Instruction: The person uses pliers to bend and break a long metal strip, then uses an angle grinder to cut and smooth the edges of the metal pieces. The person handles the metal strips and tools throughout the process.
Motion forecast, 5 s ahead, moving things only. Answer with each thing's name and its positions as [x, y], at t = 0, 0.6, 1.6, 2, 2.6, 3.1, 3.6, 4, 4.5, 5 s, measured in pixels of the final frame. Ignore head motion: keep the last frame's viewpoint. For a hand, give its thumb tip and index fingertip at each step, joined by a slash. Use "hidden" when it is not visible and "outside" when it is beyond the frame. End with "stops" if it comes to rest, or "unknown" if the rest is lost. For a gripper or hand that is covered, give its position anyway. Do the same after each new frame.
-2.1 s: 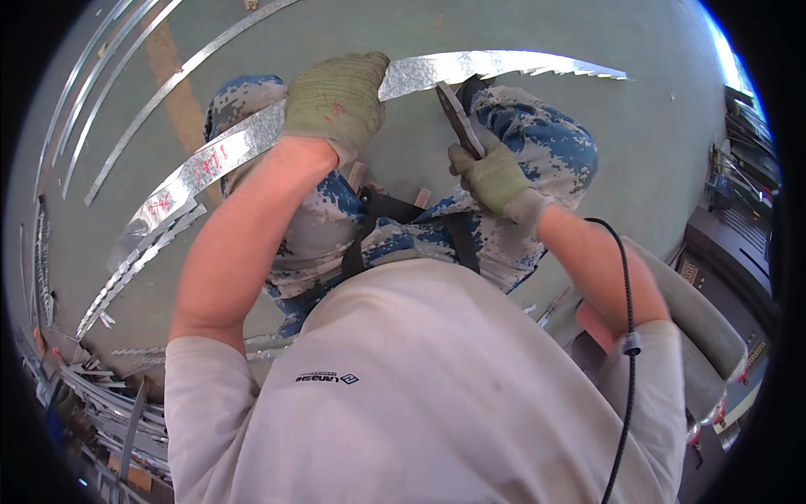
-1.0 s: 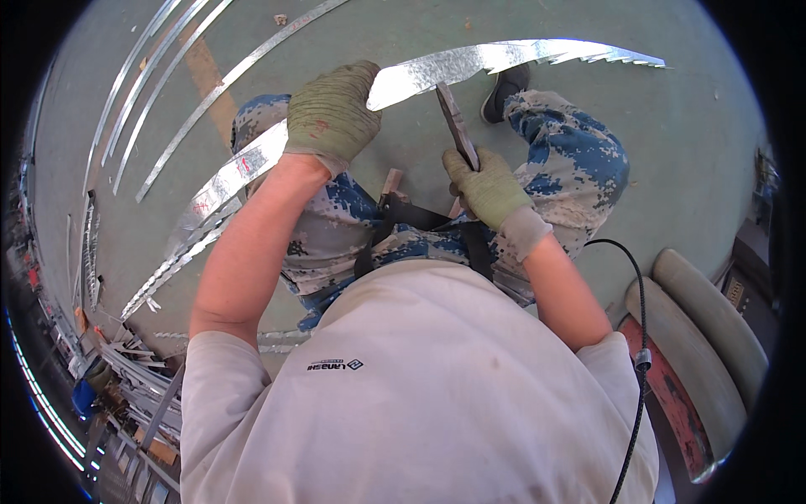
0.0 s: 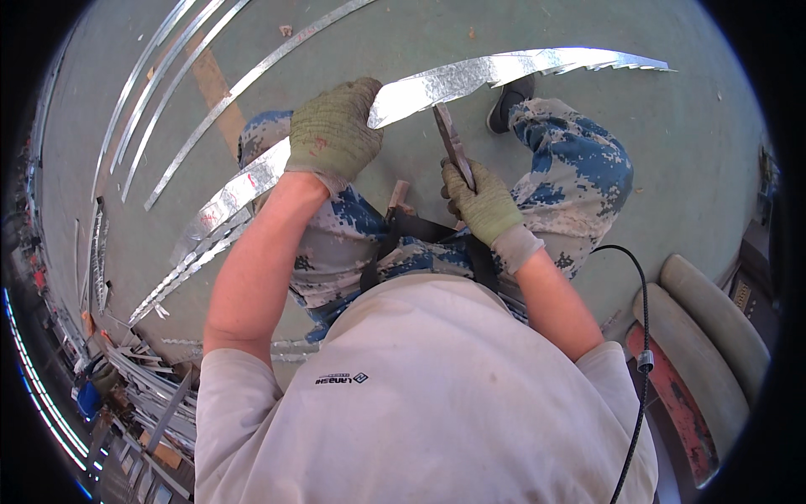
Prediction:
long notched metal strip with red writing: [388, 103] [386, 101] [358, 92] [387, 132] [375, 126] [388, 123] [393, 122] [403, 113] [362, 74] outside
dark metal pliers: [453, 145] [444, 141] [533, 86] [558, 132] [544, 126] [534, 129] [538, 127] [551, 126] [637, 98] hidden
left hand: [372, 125]/[372, 89] [378, 128]/[367, 89] [314, 112]/[327, 80] [365, 161]/[366, 109] [341, 150]/[328, 106] [354, 157]/[342, 106] [354, 148]/[341, 107] [351, 151]/[344, 109] [289, 109]/[301, 57] [169, 21]/outside
right hand: [444, 171]/[443, 174] [439, 160]/[444, 167] [504, 96]/[474, 101] [521, 139]/[497, 138] [514, 130]/[499, 120] [510, 129]/[498, 120] [513, 128]/[498, 121] [540, 117]/[525, 112] [607, 87]/[584, 79] [737, 102]/[704, 70]

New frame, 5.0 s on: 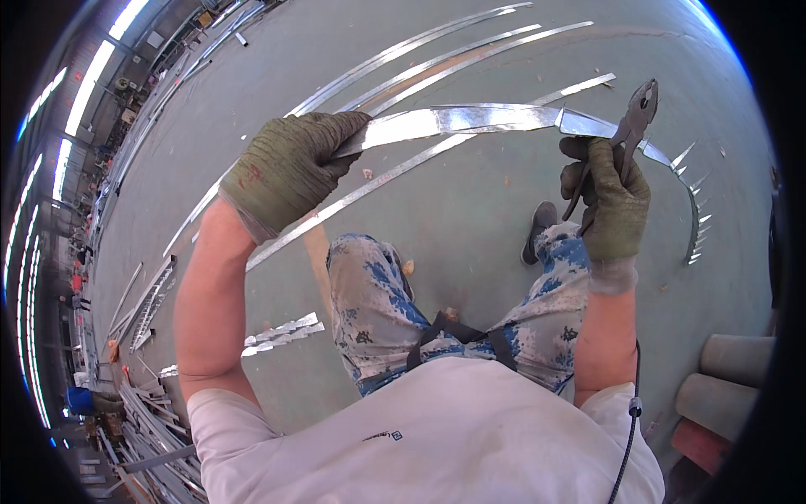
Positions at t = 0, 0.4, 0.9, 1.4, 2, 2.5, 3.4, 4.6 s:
long notched metal strip with red writing: [403, 125] [387, 100] [371, 129] [361, 199] [374, 235] [389, 244] [395, 261] [394, 277]
dark metal pliers: [627, 134] [638, 162] [604, 169] [502, 162] [474, 192] [479, 196] [552, 230] [526, 246]
left hand: [348, 151]/[360, 119] [325, 128]/[344, 99] [294, 149]/[312, 128] [303, 232]/[306, 231] [317, 265]/[308, 270] [325, 273]/[318, 276] [347, 288]/[345, 291] [349, 293]/[350, 299]
right hand: [598, 139]/[582, 139] [595, 173]/[589, 163] [567, 182]/[576, 153] [501, 188]/[503, 182] [475, 224]/[480, 218] [490, 229]/[487, 220] [527, 245]/[523, 249] [513, 254]/[503, 263]

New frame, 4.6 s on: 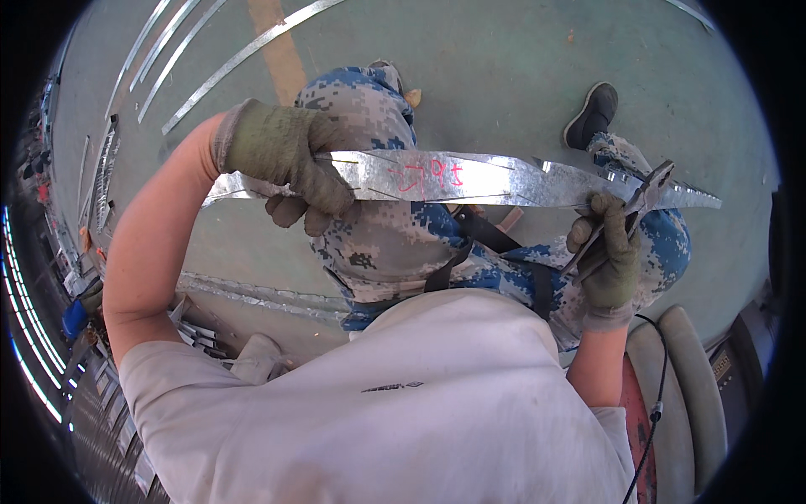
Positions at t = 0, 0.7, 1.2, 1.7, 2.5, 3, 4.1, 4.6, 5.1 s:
long notched metal strip with red writing: [428, 176] [426, 176] [440, 185] [436, 178] [440, 191] [424, 124] [429, 45] [437, 57] [449, 62]
dark metal pliers: [636, 205] [632, 205] [662, 235] [676, 253] [685, 359] [717, 275] [686, 88] outside outside
left hand: [344, 211]/[343, 211] [350, 211]/[346, 207] [371, 187]/[355, 176] [350, 117]/[351, 108] [139, 87]/[194, 42] [306, 211]/[344, 180] [315, 47]/[340, 37] [321, 59]/[346, 50] [358, 50]/[380, 51]
right hand: [617, 206]/[593, 199] [617, 209]/[595, 195] [642, 232]/[623, 214] [656, 248]/[639, 224] [657, 336]/[652, 300] [683, 256]/[673, 234] [664, 107]/[646, 97] [564, 16]/outside [583, 75]/[592, 75]

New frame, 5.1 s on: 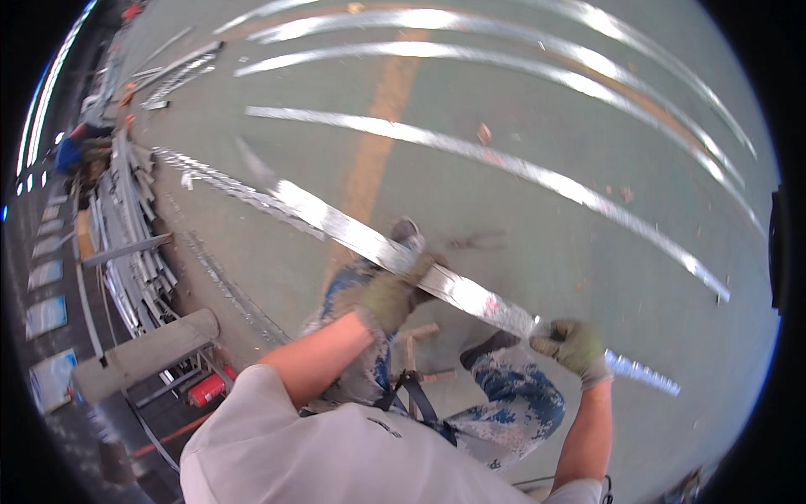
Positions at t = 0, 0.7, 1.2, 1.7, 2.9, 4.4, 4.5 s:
long notched metal strip with red writing: [469, 296] [409, 343] [146, 37] hidden hidden hidden hidden
left hand: [427, 259]/[439, 261] [314, 295]/[334, 269] [105, 45]/[121, 22] outside unknown
right hand: [535, 344]/[546, 341] [544, 448]/[561, 440] outside/[631, 62] unknown

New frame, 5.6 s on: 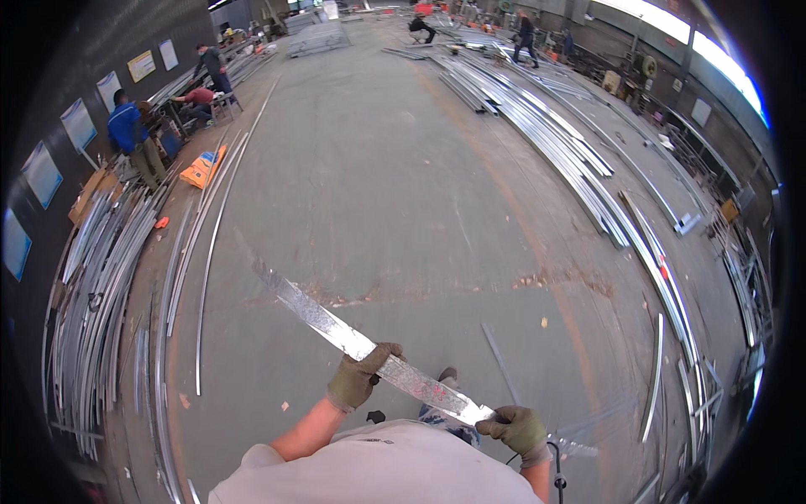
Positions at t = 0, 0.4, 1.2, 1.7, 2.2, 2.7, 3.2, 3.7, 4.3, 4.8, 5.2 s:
long notched metal strip with red writing: [416, 382] [457, 271] [506, 151] [521, 117] [521, 94] [528, 85] [530, 76] [529, 66] [532, 58] [535, 53] [534, 48]
left hand: [388, 355]/[397, 352] [432, 248]/[440, 243] [501, 125]/[503, 131] [515, 95]/[516, 100] [514, 77]/[516, 82] [518, 76]/[520, 77] [524, 65]/[526, 68] [523, 58]/[525, 61] [524, 52]/[525, 52] [529, 48]/[530, 49] [530, 44]/[531, 45]
right hand: [480, 425]/[487, 424] [520, 308]/[525, 312] [549, 182]/[553, 186] [553, 143]/[554, 147] [546, 112]/[549, 119] [546, 97]/[548, 101] [549, 87]/[551, 91] [547, 75]/[549, 79] [547, 65]/[548, 69] [549, 59]/[551, 62] [549, 55]/[550, 56]

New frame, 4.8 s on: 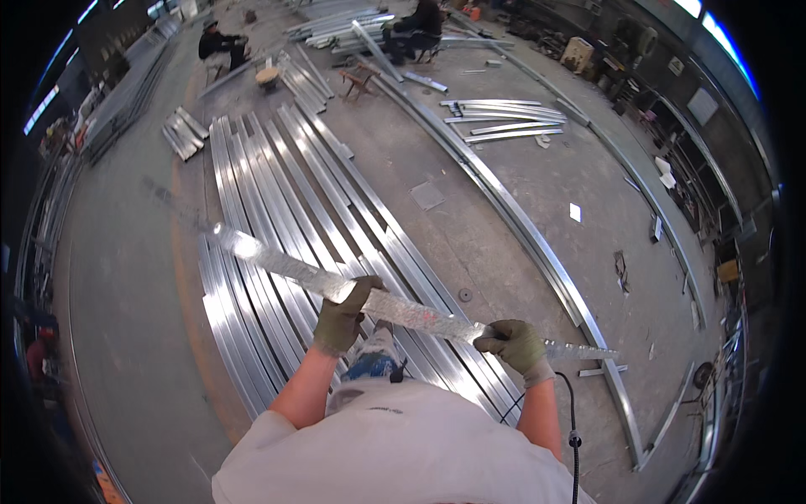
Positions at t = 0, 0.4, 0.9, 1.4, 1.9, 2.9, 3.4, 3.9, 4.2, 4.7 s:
long notched metal strip with red writing: [405, 314] [412, 212] [429, 150] [433, 100] [414, 63] [396, 39] [385, 38] [389, 60] [389, 73] [386, 81]
left hand: [367, 294]/[375, 285] [384, 186]/[394, 185] [400, 130]/[406, 134] [412, 84]/[416, 89] [399, 55]/[402, 56] [379, 32]/[381, 35] [372, 35]/[375, 37] [379, 55]/[382, 58] [377, 70]/[380, 72] [375, 77]/[379, 79]
right hand: [478, 346]/[487, 339] [487, 252]/[491, 251] [481, 175]/[485, 179] [480, 119]/[486, 125] [458, 74]/[462, 76] [424, 46]/[427, 50] [410, 38]/[415, 44] [413, 60]/[418, 65] [410, 73]/[414, 77] [401, 78]/[402, 80]

